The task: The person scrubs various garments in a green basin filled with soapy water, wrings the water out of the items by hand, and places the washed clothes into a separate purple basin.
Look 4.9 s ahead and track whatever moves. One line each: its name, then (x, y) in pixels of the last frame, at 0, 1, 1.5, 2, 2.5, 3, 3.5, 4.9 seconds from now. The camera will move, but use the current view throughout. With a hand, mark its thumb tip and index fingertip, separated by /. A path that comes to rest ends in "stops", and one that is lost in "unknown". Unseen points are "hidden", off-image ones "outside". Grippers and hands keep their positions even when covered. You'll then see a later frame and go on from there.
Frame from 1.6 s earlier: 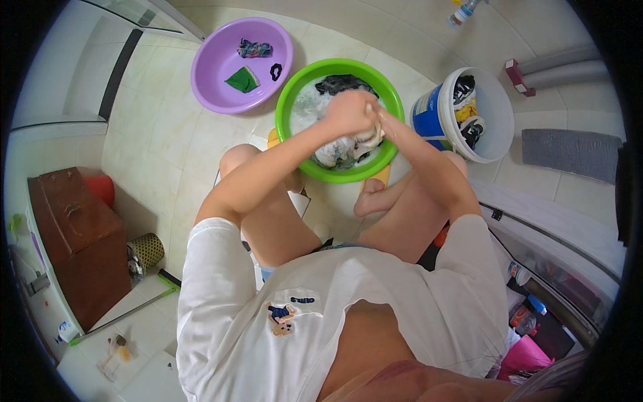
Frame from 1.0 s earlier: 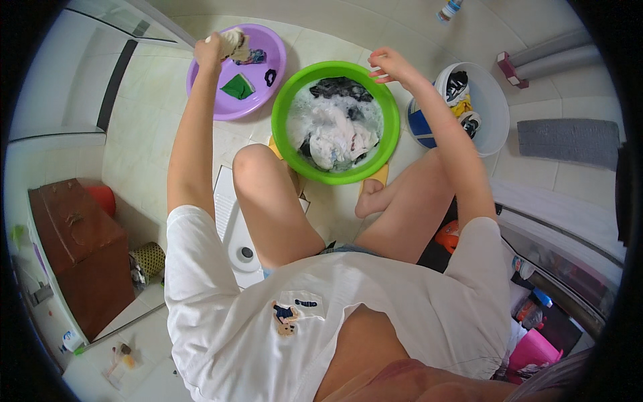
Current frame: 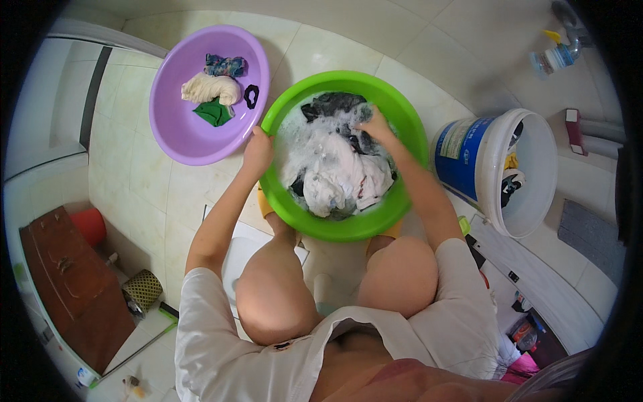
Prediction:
dark gray garment: (337, 107) (320, 192) (341, 174) (353, 115) (333, 122) (320, 126) (310, 184) (339, 211)
black garment: hidden (346, 150) (346, 150) (346, 150) (354, 170) (349, 168) (345, 148) (336, 165)
white patterned garment: (342, 176) (325, 135) (321, 130) (320, 189) (316, 178) (309, 190) stops
left hand: (271, 138)/(260, 135) (316, 140)/(306, 125) (316, 128)/(318, 107) (335, 174)/(331, 171) (349, 203)/(342, 200) (297, 106)/(315, 112) (308, 156)/(319, 153) (324, 160)/(329, 142)
right hand: (354, 123)/(368, 101) (340, 240)/(328, 228) (360, 183)/(364, 171) (354, 105)/(354, 101) (367, 137)/(370, 133) (316, 129)/(315, 126) (348, 155)/(354, 146) (360, 168)/(357, 165)

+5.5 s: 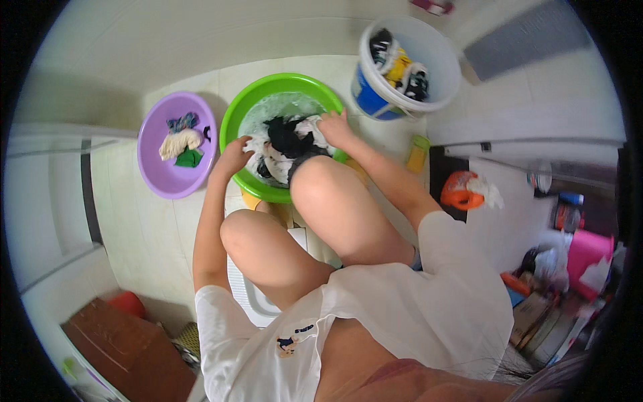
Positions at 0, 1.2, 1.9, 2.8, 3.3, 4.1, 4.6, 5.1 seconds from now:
black garment: (287, 136) (287, 136) (287, 136) (287, 136) (287, 136) (287, 136) (288, 132) (275, 99)
left hand: (255, 150)/(253, 135) (271, 125)/(270, 126) (257, 140)/(256, 139) (274, 133)/(272, 133) (272, 135)/(270, 133) (264, 155)/(264, 153) (277, 140)/(274, 122) (273, 112)/(277, 114)
right hand: (325, 128)/(322, 126) (353, 147)/(352, 147) (400, 167)/(399, 155) (486, 192)/(488, 193) (488, 198)/(497, 192) (354, 146)/(353, 141) (302, 123)/(303, 122) (277, 68)/(273, 68)

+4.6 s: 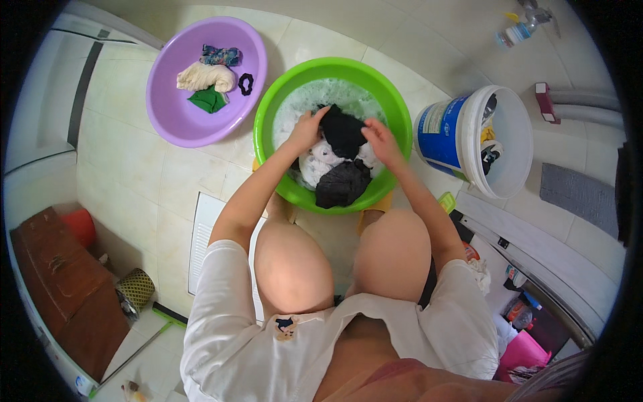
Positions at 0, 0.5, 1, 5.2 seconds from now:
black garment: (343, 132) (376, 106) (403, 92) (330, 128)
left hand: (319, 130)/(326, 109) (341, 104)/(341, 106) (318, 65)/(330, 87) (290, 137)/(289, 141)
right hand: (362, 131)/(363, 129) (414, 80)/(407, 75) (518, 83)/(514, 65) unknown

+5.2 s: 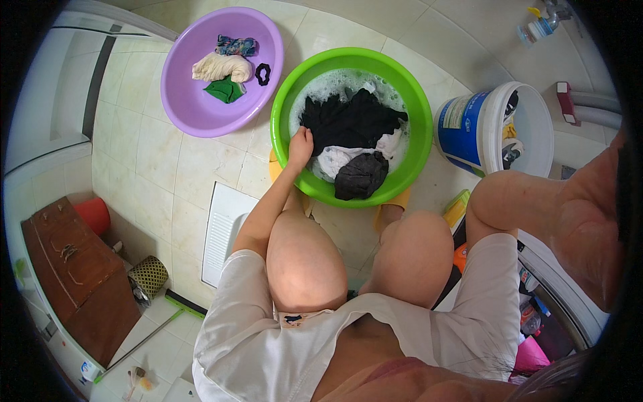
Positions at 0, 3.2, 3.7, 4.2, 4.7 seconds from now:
left hand: (309, 128)/(308, 133) (308, 128)/(307, 133) (308, 128)/(307, 133) (307, 129)/(305, 133) (265, 148)/(266, 141)

